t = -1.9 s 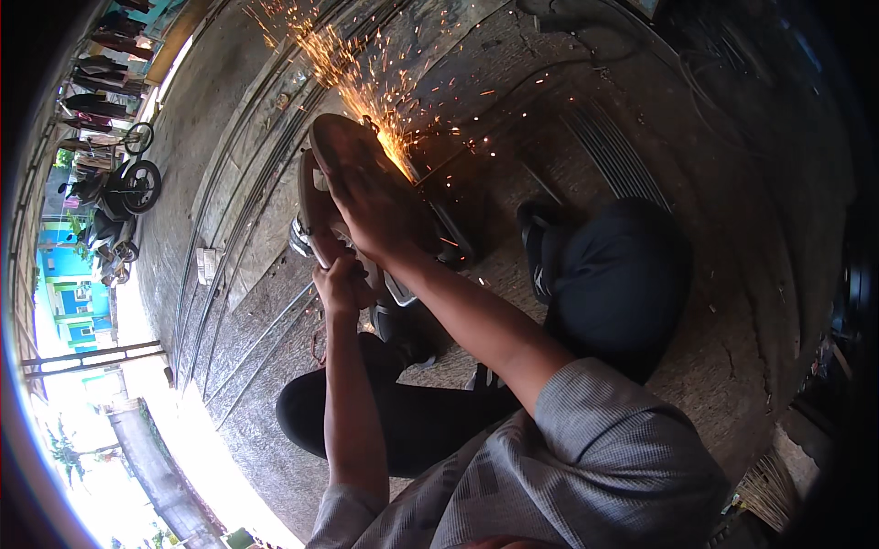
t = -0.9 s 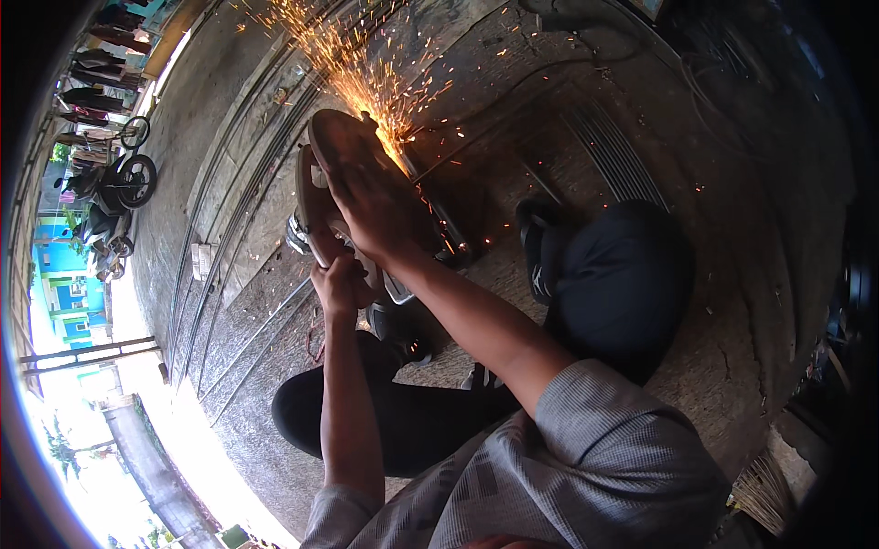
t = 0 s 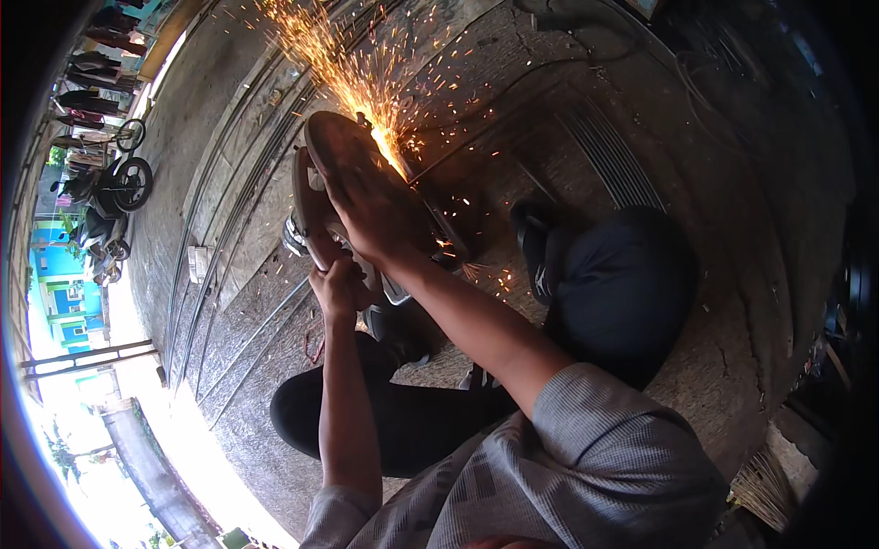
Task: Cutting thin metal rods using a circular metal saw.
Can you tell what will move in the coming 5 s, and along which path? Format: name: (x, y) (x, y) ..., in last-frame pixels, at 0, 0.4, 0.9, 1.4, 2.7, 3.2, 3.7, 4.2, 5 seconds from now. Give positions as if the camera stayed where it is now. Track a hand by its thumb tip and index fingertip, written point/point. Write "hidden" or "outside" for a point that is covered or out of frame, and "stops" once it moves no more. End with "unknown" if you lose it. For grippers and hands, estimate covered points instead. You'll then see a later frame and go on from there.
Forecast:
red circular metal chop saw: (360, 200) (360, 201) (360, 199) (326, 196) (330, 187) (328, 188) (326, 184) (329, 182) (322, 177)
short thin metal rod: (442, 159) (442, 159) (442, 159) (442, 159) (442, 159) (442, 159) (442, 159) (450, 168) (456, 175)
left hand: (344, 258)/(346, 255) (345, 259)/(346, 254) (353, 263)/(352, 255) (305, 229)/(315, 228) (277, 200)/(290, 205) (277, 199)/(289, 202) (281, 202)/(289, 202) (273, 203)/(288, 204) (271, 215)/(277, 213)
right hand: (343, 210)/(330, 174) (342, 210)/(330, 175) (348, 216)/(337, 180) (310, 186)/(306, 152) (291, 156)/(300, 148) (293, 158)/(298, 142) (288, 182)/(287, 129) (314, 146)/(303, 128) (481, 162)/(476, 157)

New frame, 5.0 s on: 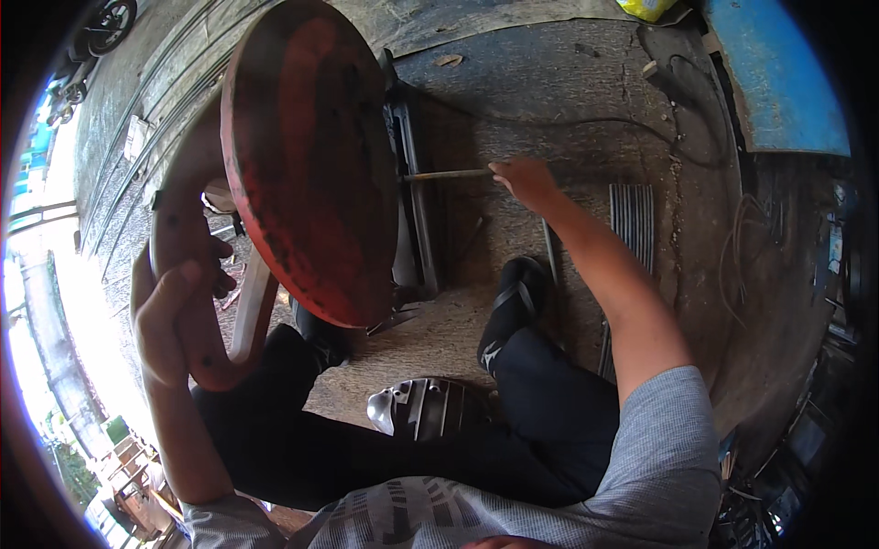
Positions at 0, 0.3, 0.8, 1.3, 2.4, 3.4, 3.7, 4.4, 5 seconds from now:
red circular metal chop saw: (288, 185) (284, 187) (268, 215) (274, 208) (290, 182) (265, 203) (272, 203) (281, 201) (272, 204)
short thin metal rod: (460, 174) (470, 155) (508, 157) (499, 210) (467, 228) (424, 245) (423, 243) (419, 237) (426, 232)
left hand: (184, 268)/(199, 223) (187, 261)/(203, 218) (202, 240)/(225, 215) (214, 250)/(223, 219) (191, 277)/(207, 242) (156, 287)/(164, 270) (163, 285)/(175, 268) (161, 272)/(171, 256) (168, 288)/(182, 269)
right hand: (499, 180)/(496, 171) (510, 169)/(506, 156) (548, 191)/(551, 191) (531, 240)/(532, 261) (492, 258)/(483, 269) (450, 261)/(452, 282) (452, 264)/(453, 282) (444, 259)/(445, 269) (459, 256)/(453, 276)

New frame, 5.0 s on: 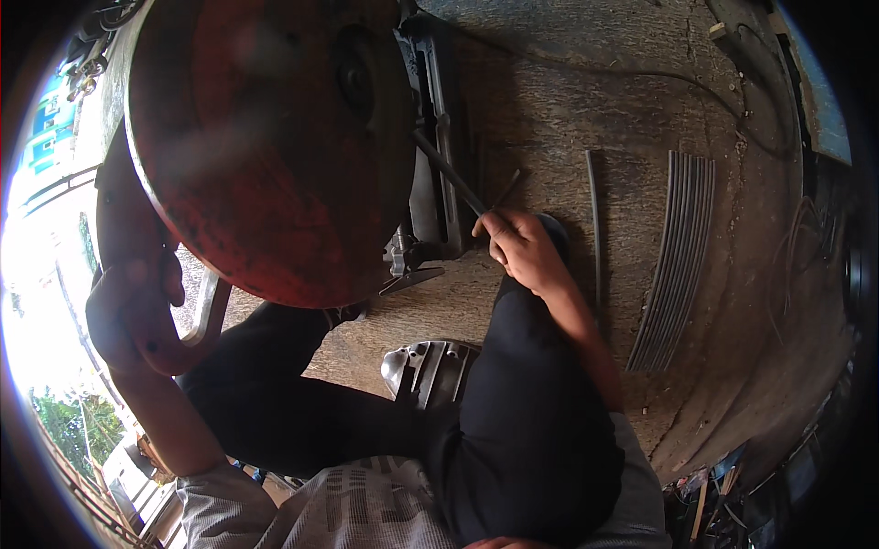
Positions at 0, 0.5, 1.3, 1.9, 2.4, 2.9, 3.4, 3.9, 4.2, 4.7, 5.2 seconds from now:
left hand: (133, 261)/(155, 235) (129, 286)/(160, 237) (148, 274)/(178, 227) (148, 272)/(181, 229) (139, 277)/(175, 236) (138, 263)/(170, 231) (142, 249)/(170, 226) unknown
right hand: (492, 216)/(483, 239) (485, 221)/(479, 241) (479, 222)/(477, 239) (476, 221)/(476, 239) (477, 220)/(476, 234) (475, 218)/(475, 220) (484, 212)/(486, 214) (484, 217)/(479, 234) stops

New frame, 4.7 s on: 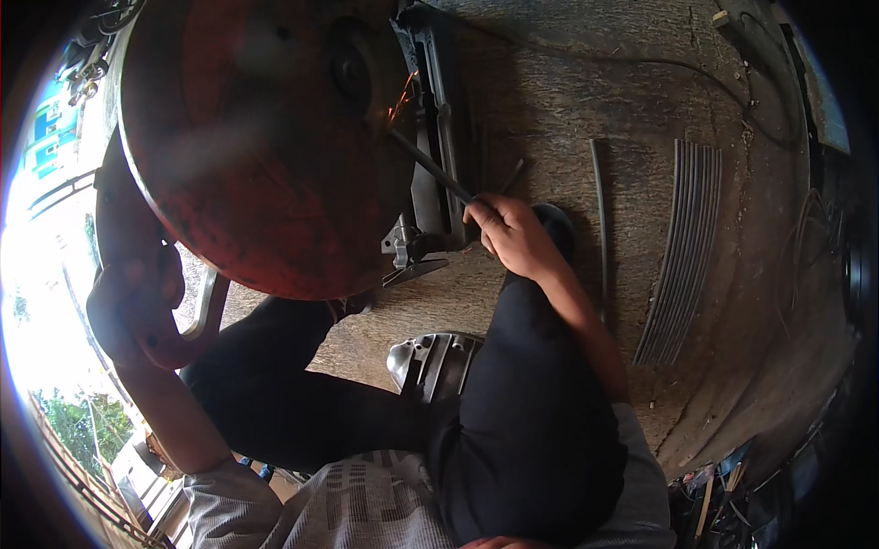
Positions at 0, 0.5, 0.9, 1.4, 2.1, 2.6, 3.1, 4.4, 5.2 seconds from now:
right hand: (472, 208)/(472, 226) (473, 207)/(472, 222) (472, 207)/(472, 221) (469, 207)/(471, 218) (470, 206)/(473, 215) (471, 201)/(475, 209) (472, 200)/(477, 206) (479, 205)/(475, 223) (475, 207)/(474, 222)

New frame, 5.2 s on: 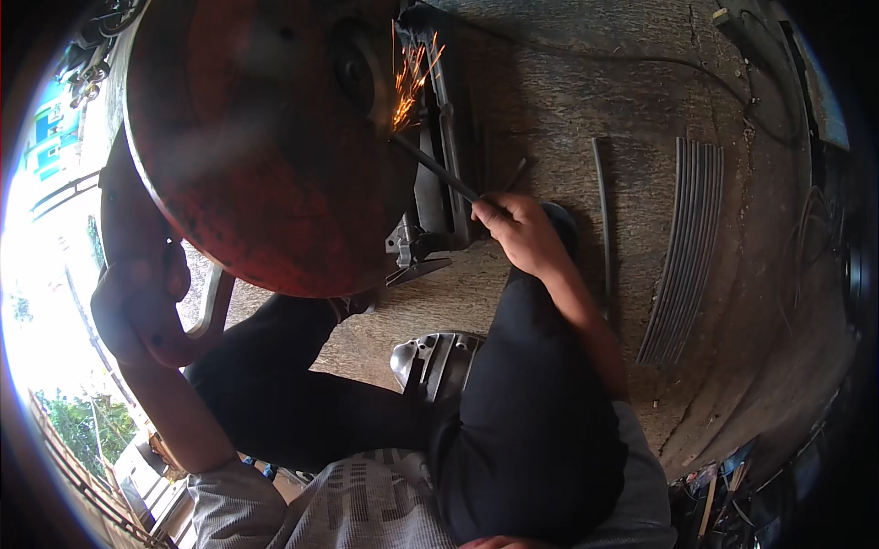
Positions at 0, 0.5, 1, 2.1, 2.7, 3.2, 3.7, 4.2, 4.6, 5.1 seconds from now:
left hand: (146, 278)/(167, 239) (145, 281)/(169, 238) (141, 287)/(168, 240) (122, 257)/(143, 238) (129, 260)/(153, 236) (133, 278)/(160, 247) (134, 258)/(160, 239) (126, 254)/(150, 221) (135, 259)/(157, 230) (131, 292)/(150, 243)
right hand: (478, 207)/(477, 222) (475, 206)/(475, 210) (476, 204)/(479, 200) (472, 204)/(471, 208) (473, 205)/(478, 215) (474, 205)/(482, 215) (474, 205)/(481, 211) (474, 205)/(479, 207) (474, 205)/(481, 204) (472, 204)/(483, 216)

